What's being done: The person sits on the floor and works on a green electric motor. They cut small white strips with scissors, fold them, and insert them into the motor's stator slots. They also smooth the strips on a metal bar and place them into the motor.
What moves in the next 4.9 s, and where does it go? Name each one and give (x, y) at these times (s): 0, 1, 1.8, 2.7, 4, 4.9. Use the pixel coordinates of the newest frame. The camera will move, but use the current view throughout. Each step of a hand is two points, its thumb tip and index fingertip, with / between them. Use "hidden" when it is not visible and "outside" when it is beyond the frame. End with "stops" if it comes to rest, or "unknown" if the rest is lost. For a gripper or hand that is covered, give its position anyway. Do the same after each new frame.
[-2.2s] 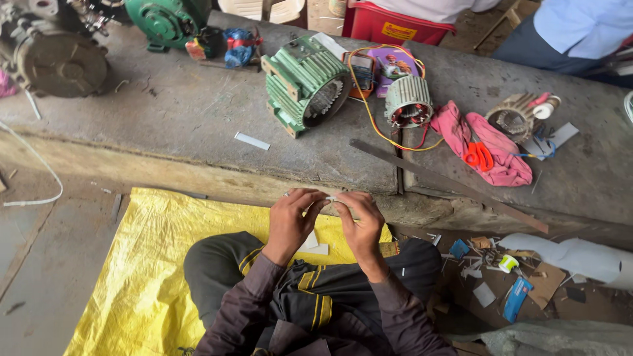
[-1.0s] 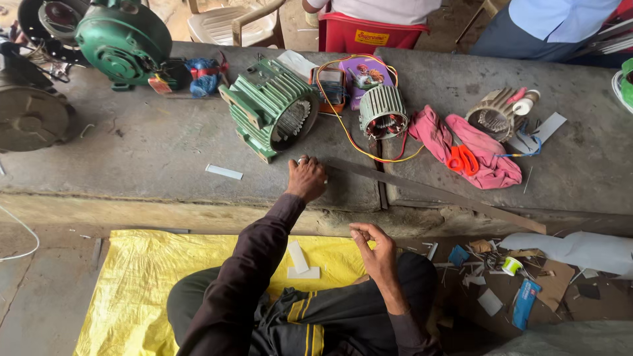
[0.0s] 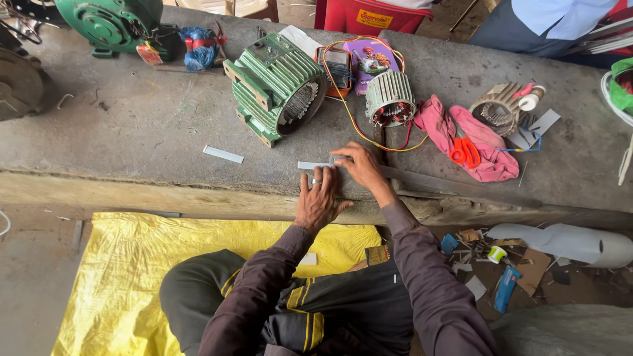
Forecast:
left hand: (352, 204)/(333, 170) (352, 208)/(334, 174) (342, 197)/(331, 165) (343, 195)/(328, 167) (322, 235)/(321, 221) (388, 332)/(397, 320)
right hand: (336, 163)/(332, 153) (337, 165)/(336, 159) (336, 158)/(336, 152) (379, 173)/(377, 159) outside (417, 273)/(416, 266)

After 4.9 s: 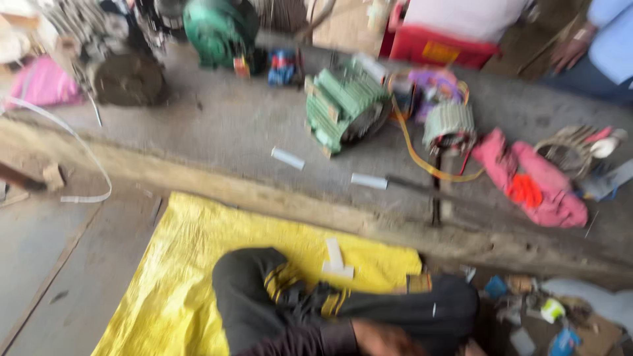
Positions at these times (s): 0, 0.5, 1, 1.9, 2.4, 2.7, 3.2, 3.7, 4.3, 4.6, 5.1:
small white insulation strip: (369, 181) (369, 181) (369, 181) (369, 181) (369, 181) (369, 181) (369, 181) (369, 181) (378, 171) (373, 173) (367, 188)
left hand: outside/(432, 352) (467, 346)/(479, 344) (318, 214)/(326, 195) (236, 289)/(231, 295) (352, 317)/(336, 297) (345, 319)/(332, 311) (346, 316)/(331, 319) (327, 307)/(330, 290) (386, 204)/(382, 182) (391, 212)/(381, 185) (398, 218)/(385, 188)

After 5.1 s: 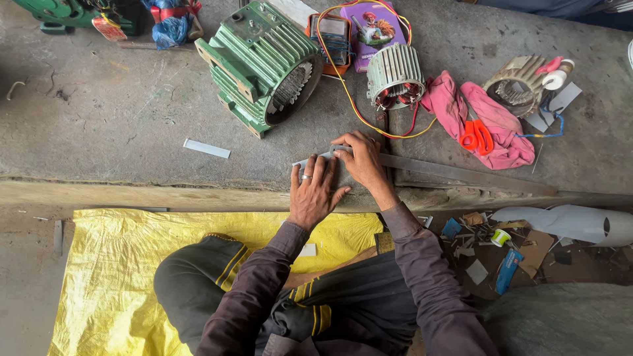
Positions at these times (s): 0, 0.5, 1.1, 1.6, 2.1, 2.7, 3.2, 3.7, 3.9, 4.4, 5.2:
small white insulation strip: (311, 162) (312, 156) (312, 156) (318, 157) (320, 154) (306, 207) (306, 219) (307, 222) (306, 225) (308, 248) (299, 248)
long flat metal bar: (445, 171) (444, 160) (446, 158) (450, 168) stops
left hand: (350, 189)/(331, 157) (349, 186)/(331, 155) (347, 187)/(326, 156) (341, 229)/(337, 209) (316, 237)/(316, 227) (282, 201)/(290, 195) (290, 216)/(293, 207) (293, 216)/(299, 203) (296, 221)/(303, 210) (294, 221)/(300, 214) (286, 227)/(292, 218)
right hand: (336, 152)/(335, 144) (332, 147)/(331, 137) (336, 155)/(334, 147) (338, 138)/(336, 123) (335, 166)/(332, 156) (320, 208)/(317, 196) (308, 224)/(307, 221) (304, 241)/(307, 215) (312, 276)/(300, 216) (321, 280)/(292, 218) (336, 281)/(296, 221)

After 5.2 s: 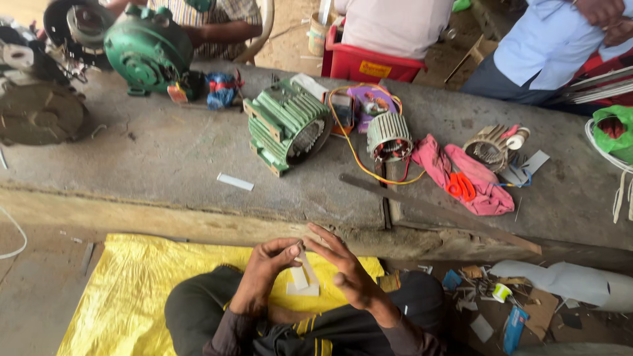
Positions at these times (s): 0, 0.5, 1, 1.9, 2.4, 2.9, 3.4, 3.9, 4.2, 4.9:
small white insulation strip: (307, 265) (307, 266) (309, 266) (316, 267) (316, 255) (313, 247) (313, 251) (313, 271) (311, 275) (318, 267)
left hand: (296, 250)/(301, 244) (289, 247)/(295, 242) (294, 249)/(298, 243) (303, 248)/(308, 246) (306, 250)/(307, 245) (311, 250)/(311, 243) (305, 256)/(306, 247) (290, 256)/(294, 248) (291, 252)/(298, 248) (302, 248)/(308, 244)
right hand: (337, 281)/(306, 239) (312, 284)/(296, 244) (299, 281)/(300, 247) (323, 281)/(309, 245) (309, 263)/(313, 240) (316, 254)/(315, 245) (316, 257)/(316, 248) (319, 291)/(307, 250) (327, 295)/(303, 253) (332, 277)/(306, 246)

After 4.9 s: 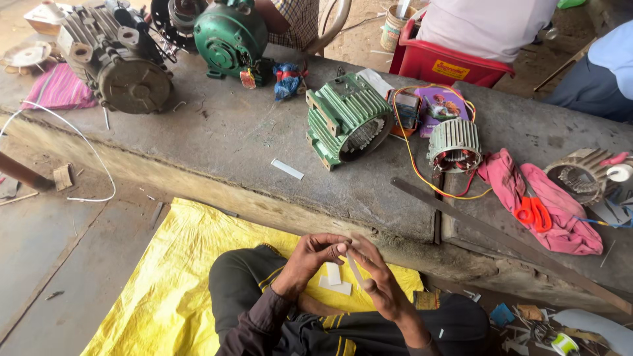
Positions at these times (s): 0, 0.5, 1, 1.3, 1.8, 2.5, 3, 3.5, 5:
small white insulation strip: (355, 270) (352, 271) (353, 267) (350, 268) (354, 250) (353, 243) (347, 240) (348, 247) (344, 162)
left hand: (342, 247)/(349, 244) (343, 248)/(350, 249) (344, 246)/(349, 244) (343, 243)/(348, 240) (348, 247)/(350, 240) (343, 243)/(344, 236) (345, 242)/(347, 236) (344, 247)/(348, 239) (331, 180)/(330, 178)
right hand: (367, 283)/(346, 246) (364, 288)/(347, 247) (357, 289)/(349, 246) (355, 287)/(346, 244) (351, 255)/(356, 241) (354, 245)/(355, 238) (349, 248)/(351, 239) (350, 253)/(353, 242) (344, 165)/(345, 163)

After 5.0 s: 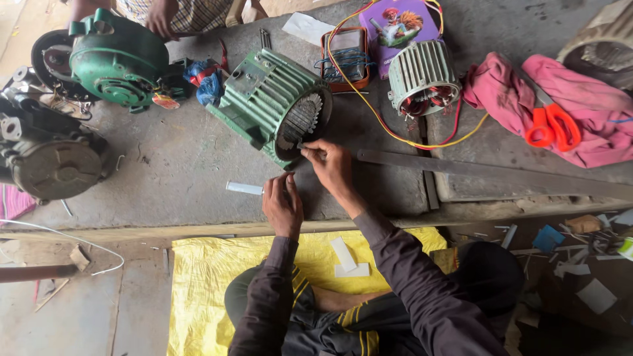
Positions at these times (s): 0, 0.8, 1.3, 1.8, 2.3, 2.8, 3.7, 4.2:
small white insulation strip: (302, 145) (304, 150) (307, 154) (306, 155) (307, 159) (298, 180) (297, 180) (309, 148)
right hand: (302, 150)/(304, 146) (302, 151)/(302, 143) (299, 148)/(302, 143) (299, 151)/(300, 144) (304, 160)/(304, 148) (304, 178)/(300, 168) (299, 180)/(301, 175) (302, 144)/(302, 140)

